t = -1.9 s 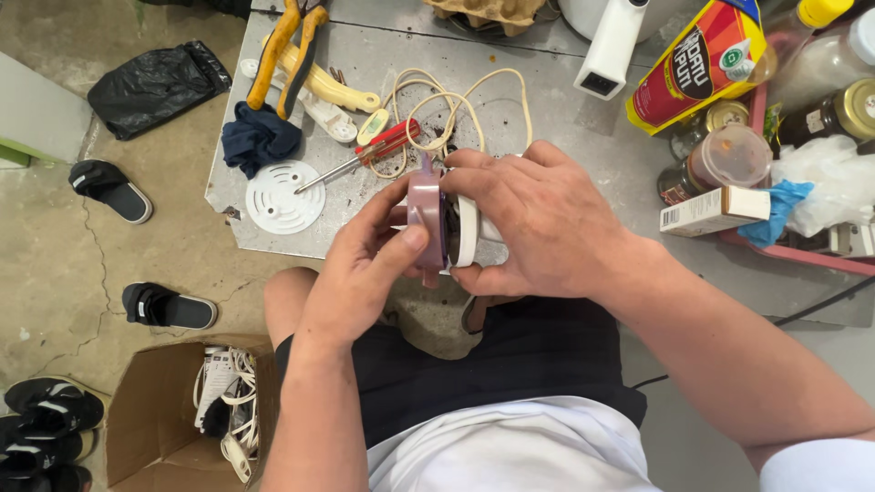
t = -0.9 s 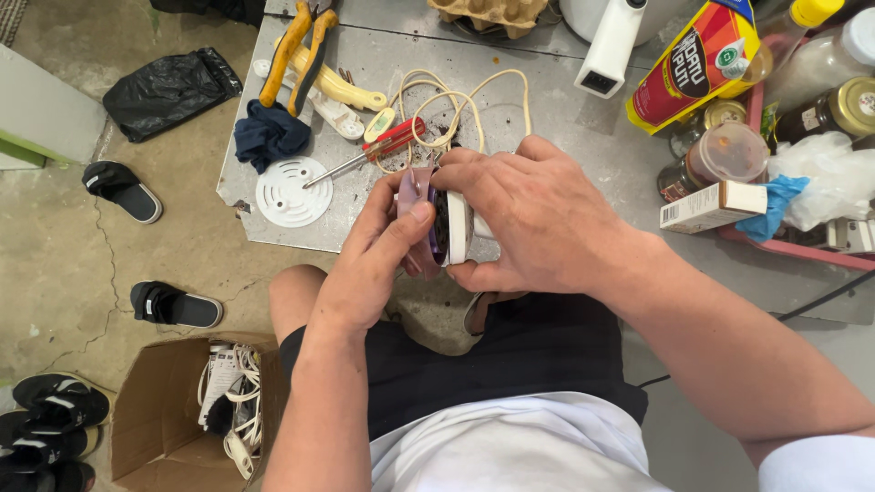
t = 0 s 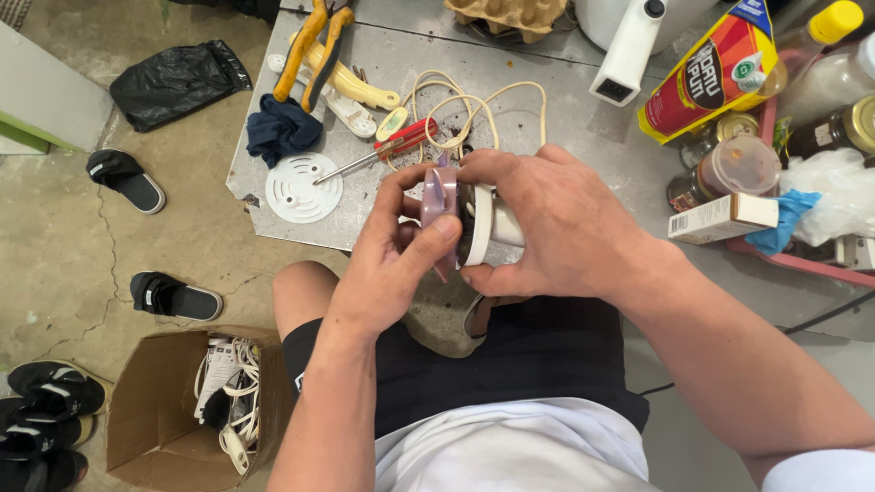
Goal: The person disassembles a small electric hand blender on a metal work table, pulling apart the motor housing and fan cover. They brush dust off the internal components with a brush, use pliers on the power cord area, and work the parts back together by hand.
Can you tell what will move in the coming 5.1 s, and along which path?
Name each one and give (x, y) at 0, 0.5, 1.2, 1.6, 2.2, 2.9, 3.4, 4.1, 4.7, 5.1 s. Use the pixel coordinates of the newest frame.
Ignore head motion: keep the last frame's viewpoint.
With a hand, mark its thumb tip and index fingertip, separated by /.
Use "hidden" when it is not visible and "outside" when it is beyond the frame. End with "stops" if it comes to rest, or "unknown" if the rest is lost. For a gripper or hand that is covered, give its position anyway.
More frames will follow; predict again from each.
pink and purple fan motor hub: (439, 216) (440, 215) (447, 204) (444, 202) (518, 182) (521, 179) (531, 191) (468, 178) (423, 183) (452, 201)
white round vented motor cover: (480, 224) (484, 228) (502, 214) (494, 216) (565, 202) (580, 182) (545, 179) (495, 175) (441, 188) (476, 183)
white cup-shaped neck housing: (507, 225) (512, 226) (531, 219) (527, 221) (597, 213) (596, 190) (572, 184) (541, 175) (486, 176) (512, 142)
cream power cord with switch and plug: (462, 115) (462, 115) (462, 115) (462, 115) (462, 115) (462, 115) (462, 115) (462, 115) (458, 95) (455, 97)
black metal spring clip: hidden hidden hidden hidden hidden hidden hidden hidden (547, 219) (621, 96)
left hand: (446, 226)/(435, 174) (450, 229)/(432, 165) (477, 259)/(425, 142) (466, 256)/(425, 147) (537, 217)/(496, 136) (552, 236)/(486, 112) (552, 247)/(496, 103) (527, 207)/(456, 101) (430, 181)/(445, 124) (510, 205)/(451, 155)
right hand: (478, 276)/(461, 175) (483, 276)/(467, 177) (475, 270)/(492, 167) (484, 271)/(485, 168) (555, 250)/(565, 145) (526, 239)/(569, 123) (495, 242)/(540, 117) (507, 209)/(522, 118) (460, 257)/(511, 134) (532, 102)/(536, 97)

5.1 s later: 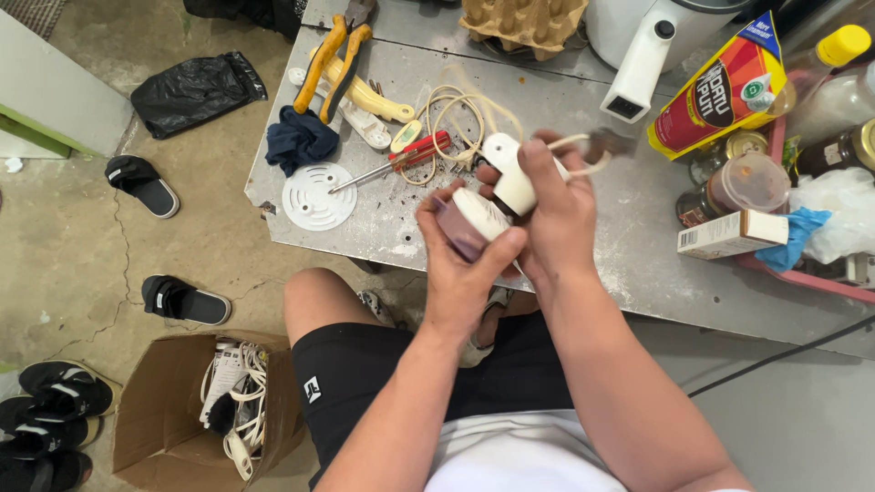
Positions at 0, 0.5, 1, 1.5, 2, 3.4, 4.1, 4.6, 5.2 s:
pink and purple fan motor hub: (459, 230) (450, 252) (443, 288) (432, 337) (433, 306) (438, 216) (442, 220) (437, 214) (446, 204)
white round vented motor cover: (481, 215) (464, 230) (454, 269) (449, 319) (445, 285) (456, 209) (452, 204) (461, 213) (469, 204)
white cup-shaped neck housing: (514, 178) (472, 204) (467, 245) (519, 215) (550, 205) (542, 147) stops
cream power cord with switch and plug: (462, 120) (460, 127) (459, 135) (446, 129) (458, 116) stops
black metal spring clip: (611, 142) (521, 171) (518, 212) (607, 127) stops
left hand: (511, 236)/(459, 187) (499, 261)/(423, 211) (498, 284)/(418, 259) (487, 331)/(408, 296) (443, 288)/(423, 253) (452, 210)/(439, 179) (440, 206)/(435, 159) (468, 226)/(439, 157) (481, 228)/(445, 159)
right hand: (532, 147)/(536, 137) (471, 175)/(452, 184) (454, 212)/(440, 214) (517, 152)/(488, 172) (560, 191)/(530, 194) (523, 202)/(511, 204) (485, 223)/(491, 196) (483, 224)/(480, 197) (492, 216)/(492, 198)

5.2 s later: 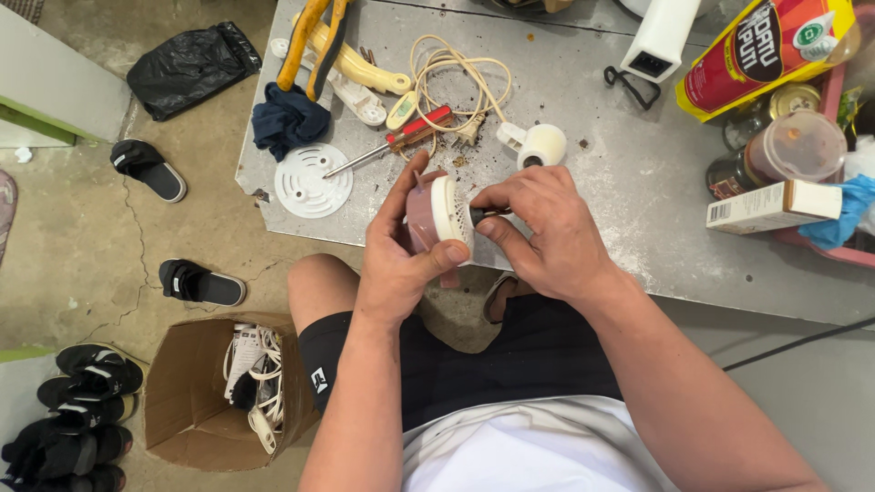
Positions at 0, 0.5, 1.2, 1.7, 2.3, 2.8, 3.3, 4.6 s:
pink and purple fan motor hub: (424, 219) (419, 222) (403, 227) (427, 228) (433, 208) (454, 150) (432, 105) (475, 54)
white round vented motor cover: (453, 217) (450, 221) (433, 223) (450, 212) (456, 192) (468, 139) (458, 104) (482, 75)
left hand: (464, 252)/(424, 159) (455, 251)/(423, 165) (442, 247)/(410, 161) (489, 238)/(425, 187) (497, 222)/(424, 167) (476, 176)/(444, 109) (481, 133)/(458, 85) (502, 106)/(450, 78)
right hand: (482, 229)/(481, 208) (475, 266)/(471, 173) (493, 236)/(480, 215) (495, 205)/(496, 193) (499, 198)/(500, 178) (491, 150)/(495, 137) (493, 127)/(502, 111) (507, 104)/(502, 92)

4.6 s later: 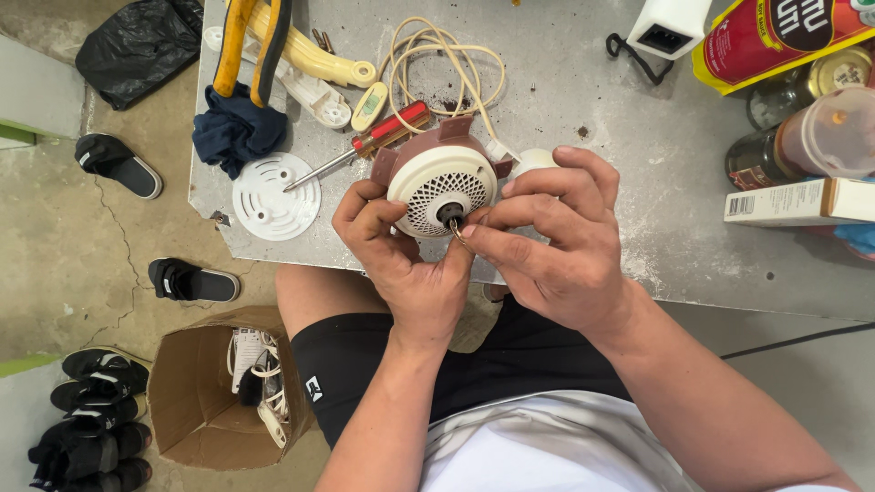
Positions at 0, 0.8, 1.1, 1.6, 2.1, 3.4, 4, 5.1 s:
pink and purple fan motor hub: (431, 164) (427, 192) (422, 234) (390, 258) (412, 234) (424, 224) (375, 335) outside
white round vented motor cover: (443, 191) (447, 210) (449, 237) (428, 248) (446, 233) (454, 226) (426, 298) outside
left hand: (475, 225)/(399, 206) (474, 248)/(387, 166) (451, 270)/(429, 200) (445, 296)/(372, 235) (450, 284)/(394, 226) (453, 278)/(404, 225) (432, 366)/(371, 316) outside
right hand: (478, 240)/(468, 240) (482, 248)/(485, 239) (486, 271)/(493, 262) (488, 303)/(489, 296) (484, 296)/(493, 282) (486, 287)/(495, 275) (464, 363)/(471, 328) outside

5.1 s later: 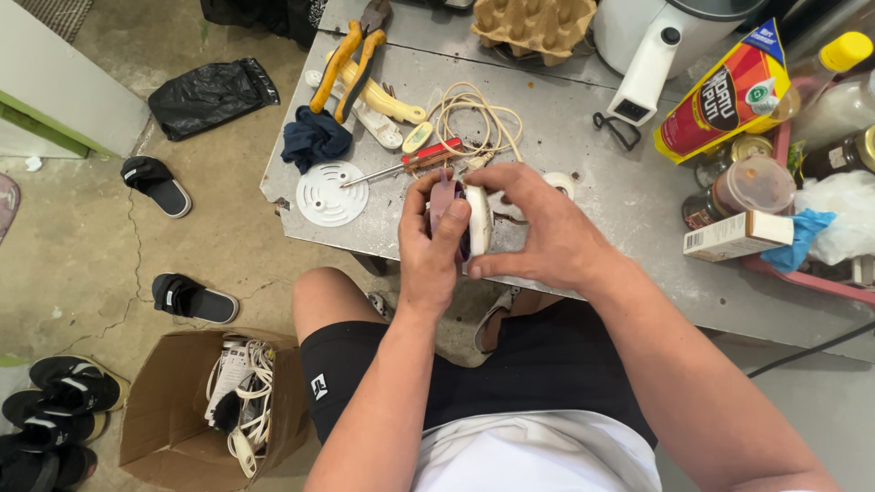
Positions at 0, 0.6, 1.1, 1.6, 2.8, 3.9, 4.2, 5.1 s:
pink and purple fan motor hub: (447, 216) (412, 210) (442, 198) (464, 191) (485, 178) (489, 187) (488, 184) (491, 195)
white round vented motor cover: (477, 221) (498, 192) (532, 163) (566, 127) stops
left hand: (459, 207)/(448, 176) (399, 198)/(403, 167) (437, 205)/(425, 153) (449, 195)/(445, 155) (475, 185)/(457, 144) (479, 196)/(462, 159) (477, 193)/(460, 155) (521, 239)/(472, 147)
right hand: (472, 273)/(471, 176) (494, 241)/(502, 161) (525, 207)/(552, 145) (539, 223)/(548, 204) (528, 169)/(513, 175) (529, 190)/(520, 187) (527, 192)/(518, 185) (523, 190)/(514, 180)

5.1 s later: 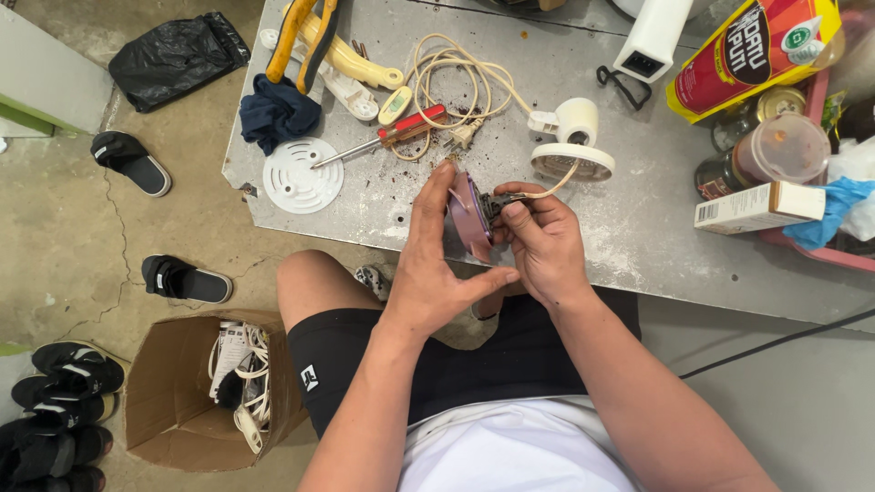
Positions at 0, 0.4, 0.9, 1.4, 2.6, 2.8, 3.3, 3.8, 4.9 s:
left hand: (511, 274)/(443, 165) (500, 258)/(454, 172) (495, 255)/(451, 172) (492, 255)/(443, 170) (427, 191)/(467, 185) (412, 174)/(478, 194) (409, 170)/(480, 198) (416, 166)/(479, 189) (437, 194)/(454, 154)
right hand: (512, 205)/(502, 190) (512, 204)/(501, 190) (509, 203)/(498, 193) (508, 209)/(499, 192) (520, 190)/(507, 193) (516, 196)/(501, 197) (522, 190)/(511, 198) (524, 181)/(513, 188) (537, 184)/(522, 186)

